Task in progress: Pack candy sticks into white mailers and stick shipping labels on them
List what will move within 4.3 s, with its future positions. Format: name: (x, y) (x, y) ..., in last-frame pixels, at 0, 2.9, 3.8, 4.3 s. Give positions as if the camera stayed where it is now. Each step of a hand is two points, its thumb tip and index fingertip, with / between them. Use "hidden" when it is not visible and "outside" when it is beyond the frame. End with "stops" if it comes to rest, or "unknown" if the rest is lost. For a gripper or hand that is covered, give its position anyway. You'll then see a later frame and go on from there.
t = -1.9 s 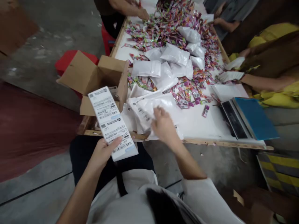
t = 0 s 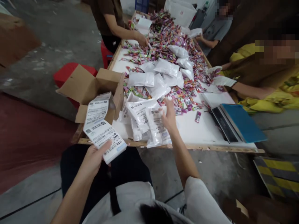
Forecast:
strip of shipping labels: (103, 131) (98, 126) (99, 122) (96, 124)
filled white mailer: (157, 128) (175, 134) stops
filled white mailer: (142, 79) (142, 79) (140, 75) (149, 69)
shipping label: (158, 126) (176, 133) stops
shipping label: (108, 141) hidden (155, 116) (155, 116)
left hand: (114, 142)/(111, 141) (115, 137)/(113, 133) (112, 132)/(109, 131) (110, 134)/(107, 134)

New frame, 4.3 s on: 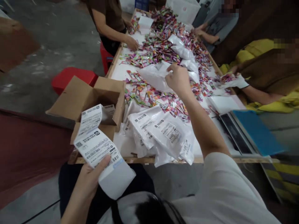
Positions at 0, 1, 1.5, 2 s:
strip of shipping labels: (96, 144) (112, 169) (98, 138) (114, 145)
filled white mailer: (154, 77) (163, 134) stops
shipping label: (98, 149) (120, 187) hidden (157, 127)
left hand: (112, 155)/(108, 153) (103, 170)/(109, 162) (103, 148)/(102, 145) (130, 153)/(119, 143)
right hand: (167, 79)/(165, 75) (121, 161)/(115, 159) (287, 194)/(231, 162) (153, 132)/(147, 118)

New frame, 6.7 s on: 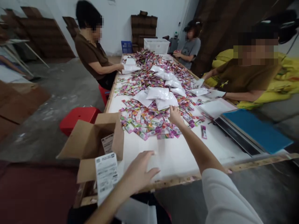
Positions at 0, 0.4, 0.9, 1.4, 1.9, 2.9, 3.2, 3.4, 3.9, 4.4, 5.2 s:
strip of shipping labels: (107, 175) (107, 175) (107, 175) (107, 175) (107, 175) (107, 175) (107, 175) (107, 175) (107, 175) (115, 190) (102, 169)
filled white mailer: (158, 93) (157, 92) (160, 109) (163, 126) (166, 141) (142, 153) (142, 155) (144, 154) (143, 158) stops
filled white mailer: (167, 102) (167, 101) (172, 123) (178, 163) stops
filled white mailer: hidden hidden (182, 95) (184, 112) (193, 113) (212, 151) stops
filled white mailer: (143, 98) (143, 98) (143, 98) (143, 98) (143, 98) (143, 98) (144, 90) (150, 99) (152, 128) stops
filled white mailer: hidden hidden (156, 91) (156, 91) (156, 91) (156, 91) (165, 92) (177, 101) (179, 134) stops
shipping label: hidden hidden hidden hidden hidden hidden hidden hidden hidden (116, 204) (142, 141)
left hand: (152, 167)/(150, 154) (159, 134)/(152, 127) (159, 132)/(154, 128) unknown
right hand: (169, 116)/(170, 104) (165, 103)/(162, 96) (179, 123)/(177, 124) (189, 123)/(190, 114) (204, 123)/(202, 116) (148, 99)/(148, 99) (157, 88)/(155, 86) (162, 105)/(160, 103) (161, 165)/(159, 157) (118, 186)/(128, 169) unknown

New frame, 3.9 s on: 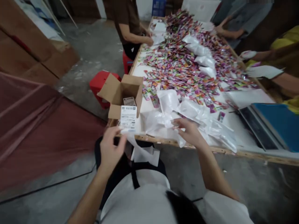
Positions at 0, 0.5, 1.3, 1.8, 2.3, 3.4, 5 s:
strip of shipping labels: (128, 119) (132, 130) (123, 116) (120, 118) (121, 120) (118, 120) (126, 119)
shipping label: hidden (131, 139) (156, 106) (166, 93) (167, 91) (158, 99) (158, 99)
left hand: (130, 133)/(127, 127) (134, 150)/(134, 145) (132, 128)/(130, 127) (129, 126)/(127, 126) (130, 125)/(128, 127) (126, 127)/(125, 128) (135, 126)/(126, 131)
right hand: (171, 125)/(170, 119) (136, 125)/(144, 119) unknown

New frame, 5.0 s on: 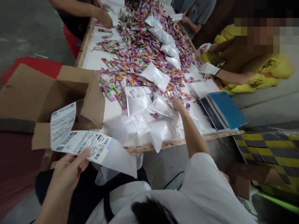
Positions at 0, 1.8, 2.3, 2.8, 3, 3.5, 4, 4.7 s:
strip of shipping labels: (79, 141) (71, 141) (77, 144) (86, 144) (88, 148) (75, 152) (66, 146) (87, 139)
filled white mailer: (187, 126) (187, 126) (187, 126) (196, 116) (131, 87) (135, 91) stops
filled white mailer: (164, 106) (145, 102) (145, 102) (145, 102) hidden hidden hidden hidden
shipping label: (93, 146) (207, 166) (186, 114) (154, 96) (133, 85) (134, 93) stops
shipping label: hidden hidden (92, 154) (101, 155) (101, 165) (92, 193) (225, 134) (168, 131)
left hand: (94, 151)/(80, 161) (98, 148)/(89, 147) (101, 151)/(91, 142) (106, 150)/(100, 144) (102, 161)/(103, 151) (74, 165)/(89, 161) (87, 159)/(83, 156) (105, 152)/(98, 151)
right hand: (171, 98)/(175, 95) (190, 141)/(186, 134) (181, 116)/(192, 110) (198, 119)/(194, 109) (151, 102)/(143, 92) (99, 173)/(89, 184) (217, 117)/(222, 115) (171, 130)/(175, 122)

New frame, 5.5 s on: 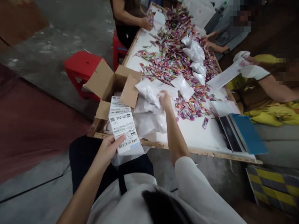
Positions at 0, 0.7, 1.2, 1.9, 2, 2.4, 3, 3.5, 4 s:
strip of shipping labels: (123, 126) (124, 131) (115, 133) (118, 131) (120, 131) (118, 134) (119, 132) (120, 126) (121, 124)
filled white mailer: (149, 123) (149, 123) (149, 123) (149, 123) (149, 123) (149, 123) (184, 128) (154, 93) (155, 89)
filled white mailer: (150, 92) (158, 97) stops
filled white mailer: (183, 87) (183, 87) (183, 87) (183, 87) (183, 87) (183, 87) (183, 87) (183, 87) (198, 93)
shipping label: (125, 133) (133, 154) (165, 160) (193, 165) (187, 135) (170, 137) (165, 112) (161, 93) (162, 88)
left hand: (128, 136)/(128, 136) (135, 140)/(132, 135) (128, 139)/(122, 132) (129, 138)/(125, 132) (130, 139)/(127, 133) (127, 141)/(125, 137) (129, 140)/(126, 137) (131, 133)/(128, 133) (133, 131)/(129, 131)
right hand: (163, 91)/(162, 88) (149, 162)/(142, 168) unknown

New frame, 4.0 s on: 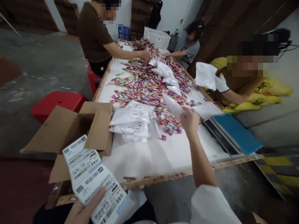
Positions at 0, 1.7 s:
strip of shipping labels: (90, 177) (87, 169)
filled white mailer: (174, 107) (162, 170)
right hand: (183, 116)/(180, 110) (167, 116)/(169, 117)

